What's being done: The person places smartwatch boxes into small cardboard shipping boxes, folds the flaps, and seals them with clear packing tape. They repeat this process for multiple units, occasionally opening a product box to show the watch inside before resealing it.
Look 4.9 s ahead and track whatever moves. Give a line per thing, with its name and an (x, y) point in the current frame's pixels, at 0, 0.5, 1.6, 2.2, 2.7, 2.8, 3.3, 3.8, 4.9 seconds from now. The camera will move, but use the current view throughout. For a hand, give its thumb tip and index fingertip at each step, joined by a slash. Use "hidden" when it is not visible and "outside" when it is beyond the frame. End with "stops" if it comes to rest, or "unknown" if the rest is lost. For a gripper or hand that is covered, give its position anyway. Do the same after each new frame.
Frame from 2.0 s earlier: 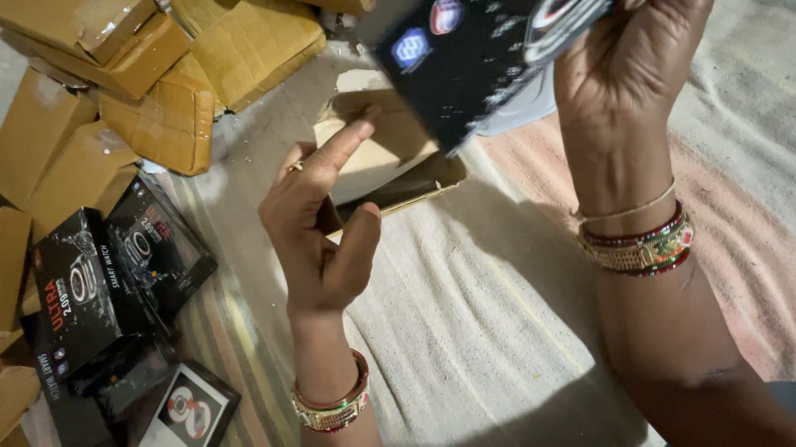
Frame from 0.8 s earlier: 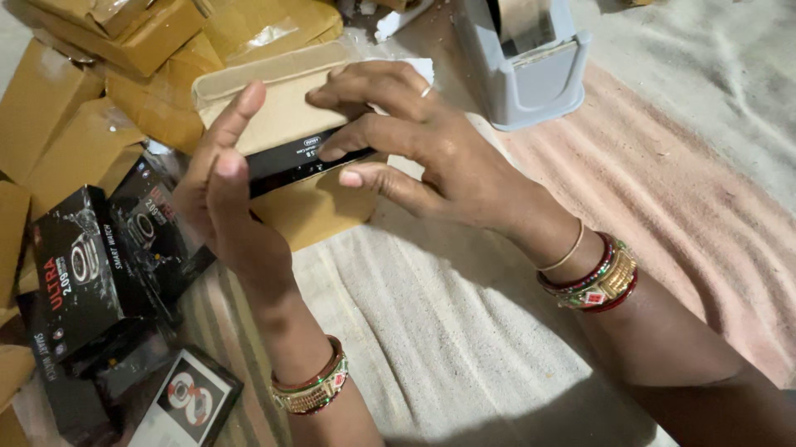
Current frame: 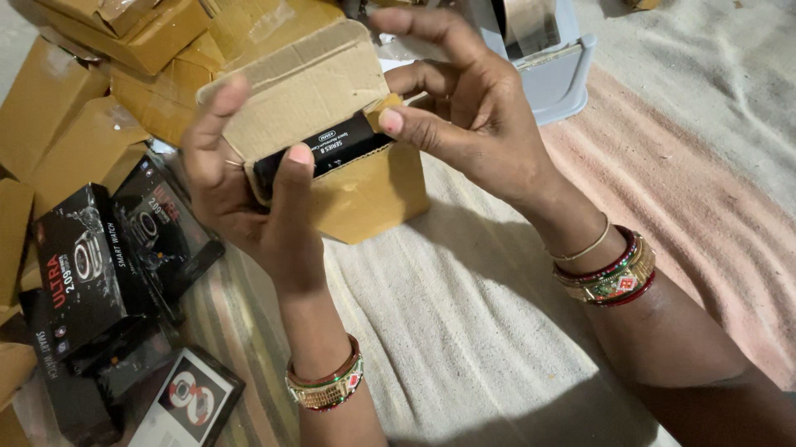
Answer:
small brown cardboard shipping box: (346, 180) (352, 179) (357, 174) (348, 178) (360, 169) (359, 169) (351, 166) (357, 150) (324, 170)
left hand: (296, 147)/(234, 98) (309, 191)/(285, 125) (316, 160)/(281, 107) (275, 170)/(294, 143) (323, 147)/(304, 134) (320, 147)/(306, 132) (310, 169)/(316, 152) (357, 141)/(319, 138) (309, 159)/(291, 164)
right hand: (388, 119)/(388, 33) (408, 138)/(361, 111) (391, 115)/(369, 72) (386, 155)/(366, 120) (397, 125)/(375, 92) (397, 123)/(376, 94) (392, 154)/(372, 119) (384, 141)/(365, 113) outside

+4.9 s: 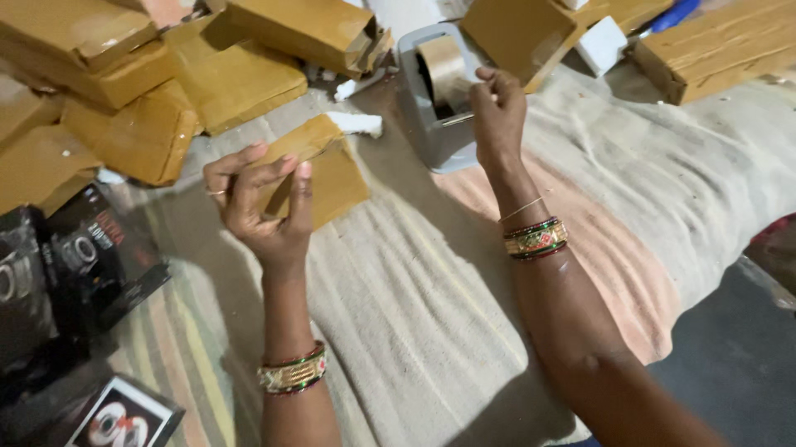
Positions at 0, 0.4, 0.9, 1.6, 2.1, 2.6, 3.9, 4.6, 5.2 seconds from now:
small brown cardboard shipping box: (317, 174) (317, 176) (316, 174) (309, 161) (305, 173) (313, 162) (323, 167) (302, 155) (335, 183)
strip of clear packing tape: hidden (465, 109) (467, 110) (475, 139) (296, 167) (312, 141) (312, 149) (301, 138) hidden
left hand: (306, 165)/(291, 167) (309, 165)/(297, 165) (308, 162)/(295, 159) (309, 161)/(294, 151) (311, 184)/(296, 144) (311, 151)/(296, 132) (302, 150)/(295, 137) (287, 162)/(237, 135) (282, 194)/(280, 188)
right hand: (475, 83)/(475, 76) (498, 80)/(488, 89) (477, 104)/(476, 115) (483, 121)/(485, 123) (307, 159)/(296, 147) (327, 145)/(355, 84) (325, 153)/(318, 135) (334, 179)/(326, 123) (319, 223)/(307, 177)

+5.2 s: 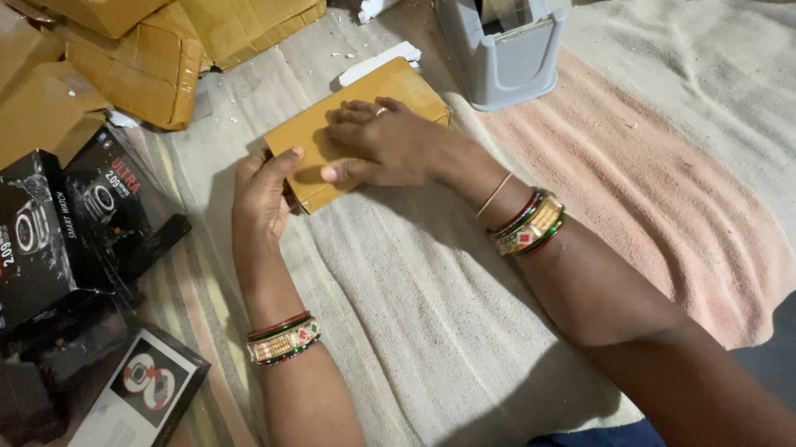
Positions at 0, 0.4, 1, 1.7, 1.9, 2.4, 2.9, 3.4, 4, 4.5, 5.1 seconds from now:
small brown cardboard shipping box: (354, 134) (344, 146) (306, 113) (365, 174) (358, 178) (360, 189) (335, 175) outside hidden hidden hidden
left hand: (295, 147)/(295, 140) (298, 152)/(289, 139) (160, 147)/(182, 104) (303, 127)/(282, 132) (291, 126)/(278, 132) (278, 194)/(269, 219) (254, 227)/(285, 216) outside (327, 155)/(305, 139) (339, 159)/(346, 150) (366, 159)/(358, 148)
right hand: (333, 184)/(321, 128) (340, 148)/(352, 85) (431, 8)/(401, 30) (323, 196)/(321, 131) (345, 160)/(359, 91) (384, 130)/(404, 86) (377, 101)/(370, 95) (390, 104)/(389, 105) (330, 163)/(308, 137) (310, 240)/(301, 220) (305, 207)/(301, 166)

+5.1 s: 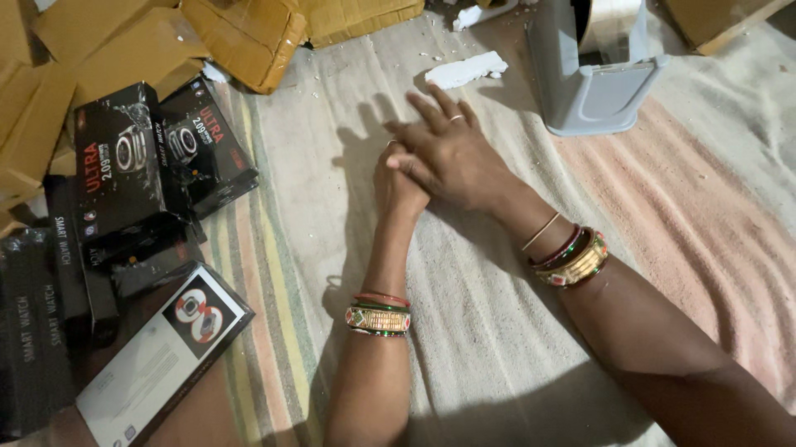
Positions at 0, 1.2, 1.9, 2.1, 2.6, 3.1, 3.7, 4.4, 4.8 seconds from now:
black Ultra smartwatch box: hidden (144, 165) (144, 165) (270, 150) (307, 103) (434, 141) stops
left hand: (433, 145)/(425, 134) (431, 133)/(427, 124) (368, 157)/(377, 127) (429, 140)/(422, 133) (455, 141)/(448, 132) (467, 197)/(467, 200) (416, 163)/(400, 149) (416, 167)/(408, 160) (405, 164)/(405, 171)
right hand: (382, 177)/(380, 138) (277, 281)/(270, 275) (329, 203)/(324, 132) (296, 223)/(263, 207) (367, 105)/(366, 98) (483, 108)/(489, 89) (363, 211)/(366, 146) (376, 204)/(378, 139) (448, 186)/(446, 104)

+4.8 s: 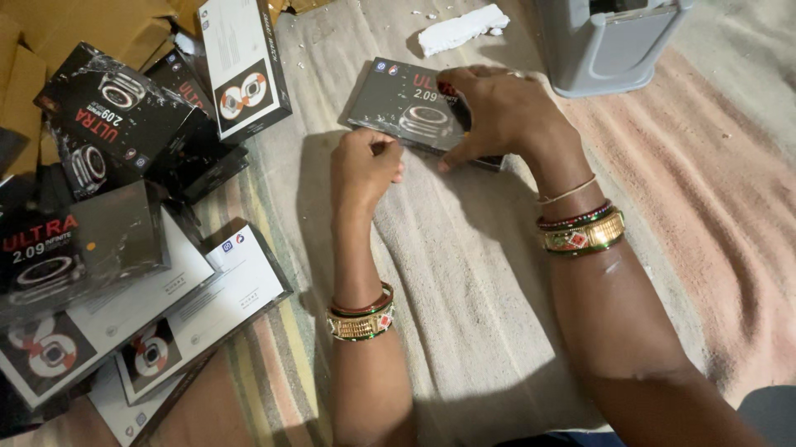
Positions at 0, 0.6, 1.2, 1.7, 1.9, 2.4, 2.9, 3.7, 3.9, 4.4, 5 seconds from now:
black Ultra smartwatch box: (429, 112) (401, 88) (390, 108) (379, 108) (394, 101) (409, 81) (419, 62) outside outside outside (602, 22)
small brown cardboard shipping box: hidden hidden hidden hidden hidden hidden hidden hidden hidden (451, 100) (415, 119)
left hand: (399, 144)/(399, 151) (395, 99)/(364, 74) (351, 96)/(362, 80) (333, 102)/(339, 90) (331, 99)/(339, 88) (394, 102)/(399, 109) (425, 116)/(428, 123) outside outside (547, 198)/(534, 235) (492, 158)/(476, 128)
right hand: (445, 167)/(442, 75) (445, 57)/(425, 82) (419, 162)/(408, 71) (443, 79)/(448, 77) (463, 48)/(466, 44) (504, 1)/(491, 10) (494, 11)/(487, 17) outside outside outside outside/(762, 11)

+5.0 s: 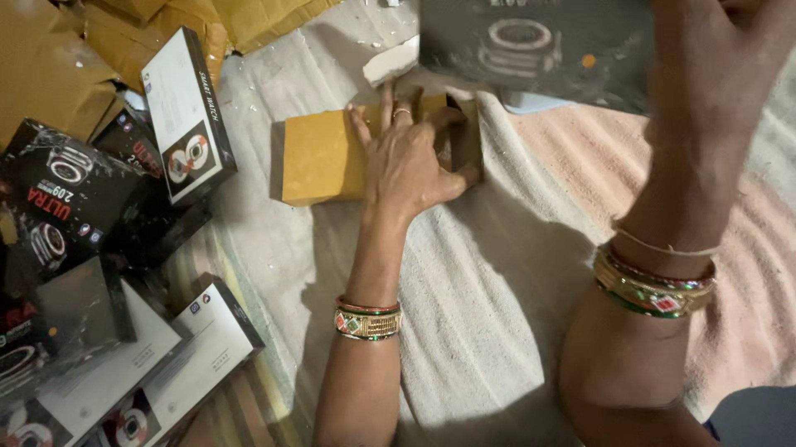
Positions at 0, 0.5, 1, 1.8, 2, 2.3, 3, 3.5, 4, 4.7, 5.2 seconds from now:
black Ultra smartwatch box: (535, 43) (530, 97) (532, 119) (476, 112) (479, 111) (435, 88) (324, 57) (376, 59) (389, 79) (388, 71) (393, 89)
small brown cardboard shipping box: (367, 151) (343, 173) (342, 173) (309, 175) (320, 174) (360, 143) (357, 129) (377, 149) (379, 161) (391, 153) (393, 162)
left hand: (451, 179)/(433, 150) (448, 189)/(414, 110) (457, 215)/(412, 95) (382, 225)/(352, 104) (405, 227)/(368, 84) (442, 189)/(369, 47) (436, 101)/(270, 48) (373, 111)/(295, 39) (304, 84)/(313, 96) (321, 80)/(300, 59) (299, 98)/(297, 102)
right hand: outside/(680, 29) (575, 11)/(593, 22) (572, 56)/(591, 31) (527, 24)/(530, 20) (516, 26)/(518, 32) (495, 26)/(483, 28) (386, 97)/(382, 45) (424, 85)/(433, 37) (446, 85)/(434, 58) (476, 57)/(470, 8) (465, 46)/(482, 22)

